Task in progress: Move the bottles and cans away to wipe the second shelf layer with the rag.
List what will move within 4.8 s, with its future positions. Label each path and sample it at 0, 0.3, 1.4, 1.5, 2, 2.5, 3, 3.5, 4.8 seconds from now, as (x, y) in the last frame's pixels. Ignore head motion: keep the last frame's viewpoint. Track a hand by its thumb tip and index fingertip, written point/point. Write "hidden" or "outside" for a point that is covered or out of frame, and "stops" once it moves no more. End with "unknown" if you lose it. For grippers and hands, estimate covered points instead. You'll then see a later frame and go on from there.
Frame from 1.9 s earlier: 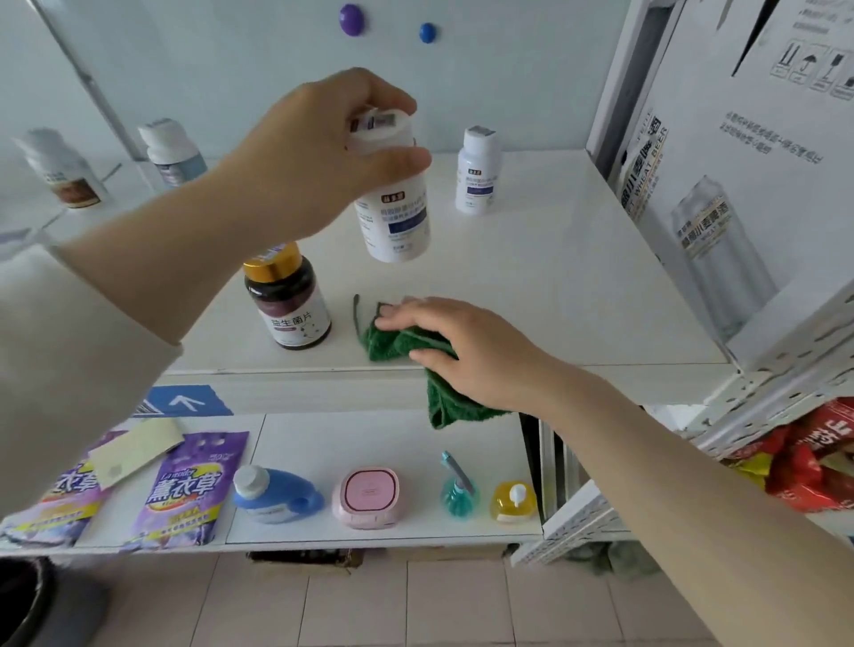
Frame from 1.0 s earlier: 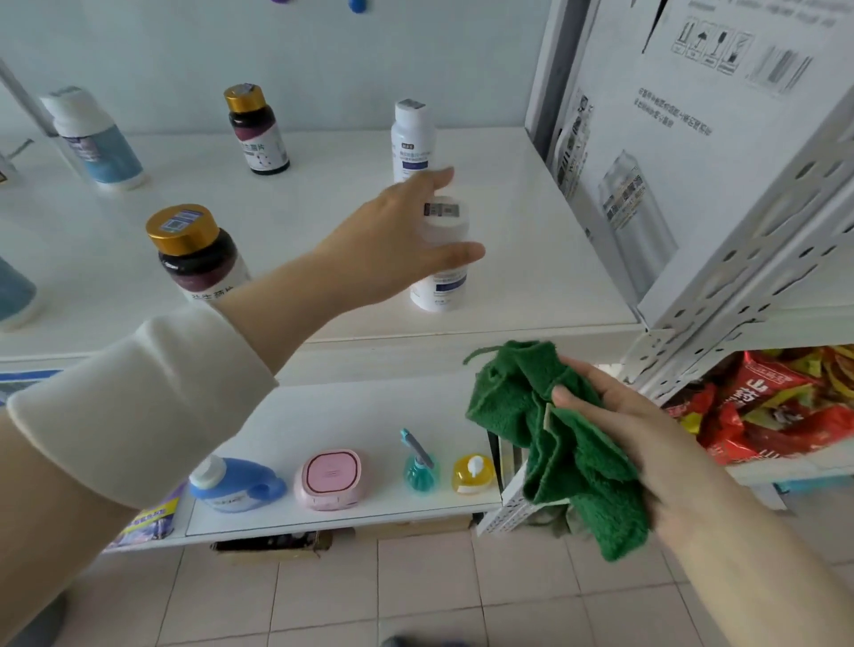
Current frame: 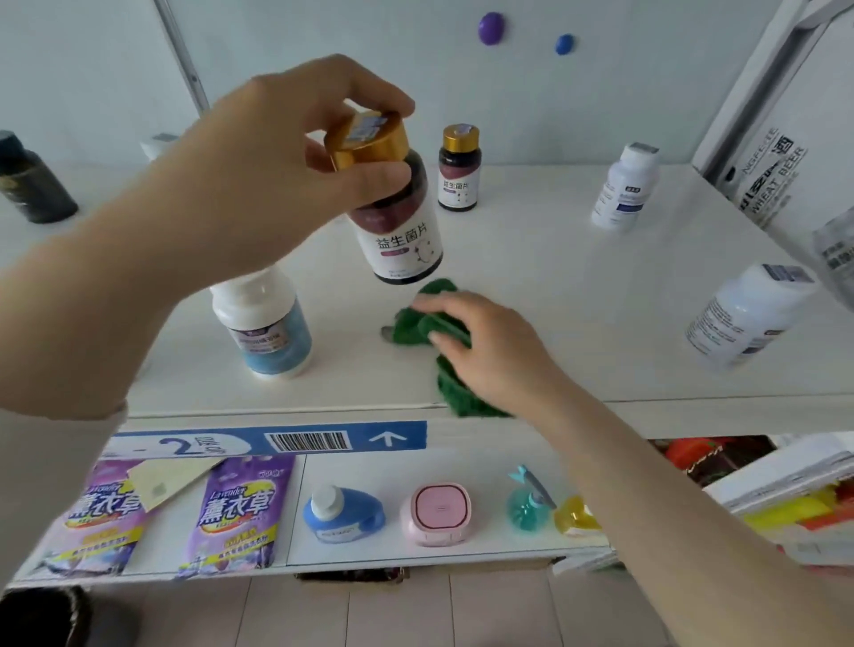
green rag: (443, 347) (505, 308) (528, 349) (557, 288) (536, 265) (466, 268) (479, 203) (514, 221) (568, 342)
dark bottle with gold cap: (388, 203) (387, 203) (435, 228) (454, 257) (501, 329) (502, 320) stops
dark bottle with gold cap: (459, 168) (459, 168) (459, 168) (459, 168) (459, 168) (461, 170) (430, 105) (451, 132) (466, 185)
left hand: (417, 170)/(435, 109) (421, 172)/(443, 120) (474, 207)/(493, 158) (494, 242)/(516, 191) (547, 326)/(561, 271) (486, 153)/(479, 109) (451, 58)/(451, 36) (472, 89)/(473, 68) (508, 138)/(500, 116)
right hand: (431, 322)/(409, 288) (491, 277)/(474, 250) (504, 330)/(474, 298) (536, 263)/(520, 239) (524, 237)/(513, 216) (456, 268)/(434, 243) (470, 178)/(470, 163) (504, 195)/(495, 179) (572, 310)/(561, 285)

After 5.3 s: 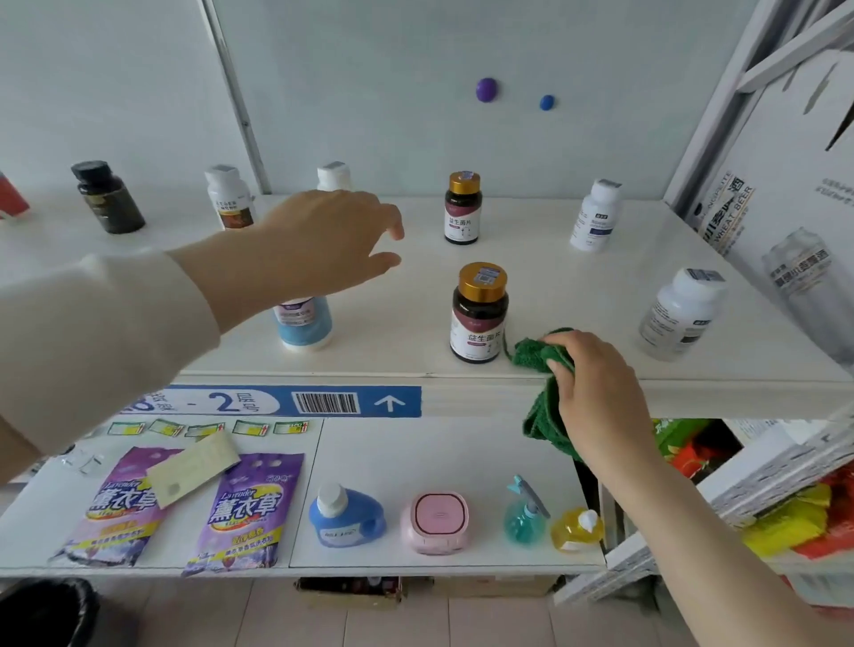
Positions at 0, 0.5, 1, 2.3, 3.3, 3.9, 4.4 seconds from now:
green rag: (544, 394) (376, 376) (377, 292) (293, 283) (371, 343) (375, 365) (280, 330)
white bottle with light blue label: (303, 317) (304, 299) (302, 306) (291, 312) (291, 312) (285, 313) (211, 198)
white bottle with light blue label: (334, 179) (334, 179) (334, 179) (312, 155) (334, 215) (332, 204) (332, 204)
left hand: (405, 247)/(404, 219) (310, 283)/(318, 236) (313, 289)/(326, 243) (332, 125)/(335, 114) (352, 194)/(352, 173) (297, 306)/(327, 270) (209, 152)/(229, 124)
right hand: (555, 358)/(543, 338) (383, 328)/(376, 298) (369, 256)/(373, 243) (279, 270)/(263, 247) (356, 320)/(335, 306) (360, 335)/(344, 316) (264, 303)/(254, 284)

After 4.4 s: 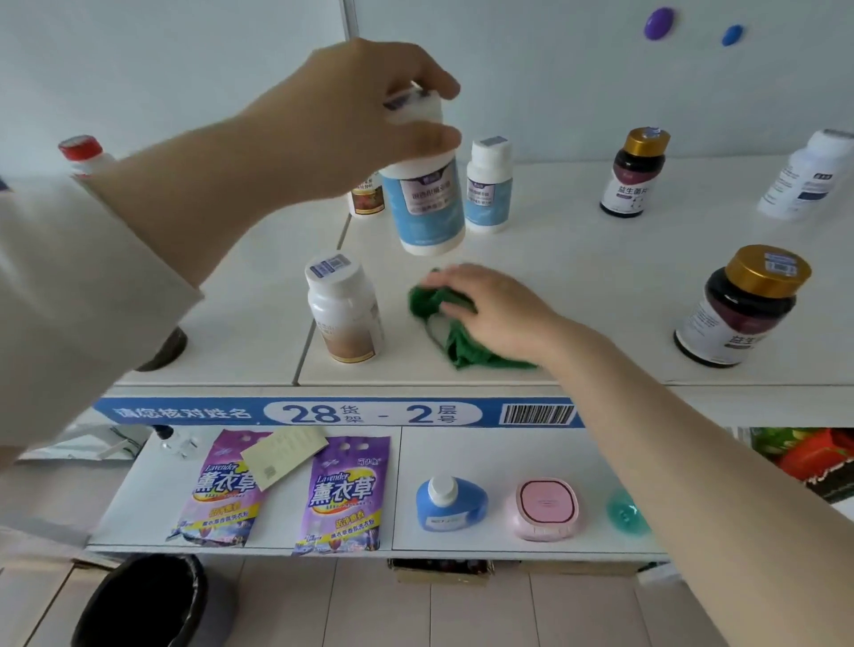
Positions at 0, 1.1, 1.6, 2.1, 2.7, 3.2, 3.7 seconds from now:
green rag: (456, 327) (556, 402) (558, 398) (386, 212) (352, 262) (375, 212) (335, 269)
white bottle with light blue label: (420, 176) (517, 281) (499, 293) stops
white bottle with brown label: (366, 196) (366, 196) (366, 196) (366, 196) (355, 178) (311, 108) (320, 149)
left hand: (460, 117)/(463, 80) (569, 256)/(571, 212) (507, 212)/(502, 169) (303, 150)/(317, 123) (359, 163)/(384, 145) (319, 84)/(335, 67) (329, 125)/(348, 112)
right hand: (441, 297)/(420, 274) (565, 353)/(549, 332) (549, 314)/(513, 289) (359, 139)/(343, 131) (344, 256)/(317, 224) (372, 193)/(354, 174) (329, 260)/(301, 259)

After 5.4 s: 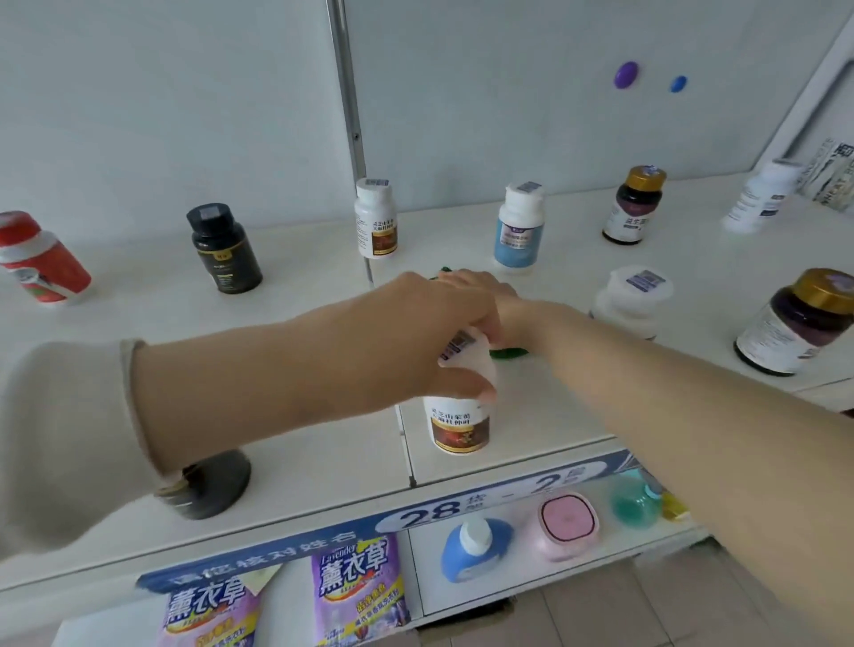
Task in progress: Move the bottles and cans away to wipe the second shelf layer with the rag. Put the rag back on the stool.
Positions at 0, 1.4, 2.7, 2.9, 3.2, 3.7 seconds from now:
green rag: (504, 347) outside outside outside outside outside
white bottle with brown label: (459, 394) (475, 424) hidden hidden hidden hidden
left hand: (501, 387)/(513, 335) outside outside outside outside outside
right hand: (439, 333)/(427, 284) outside outside outside outside outside

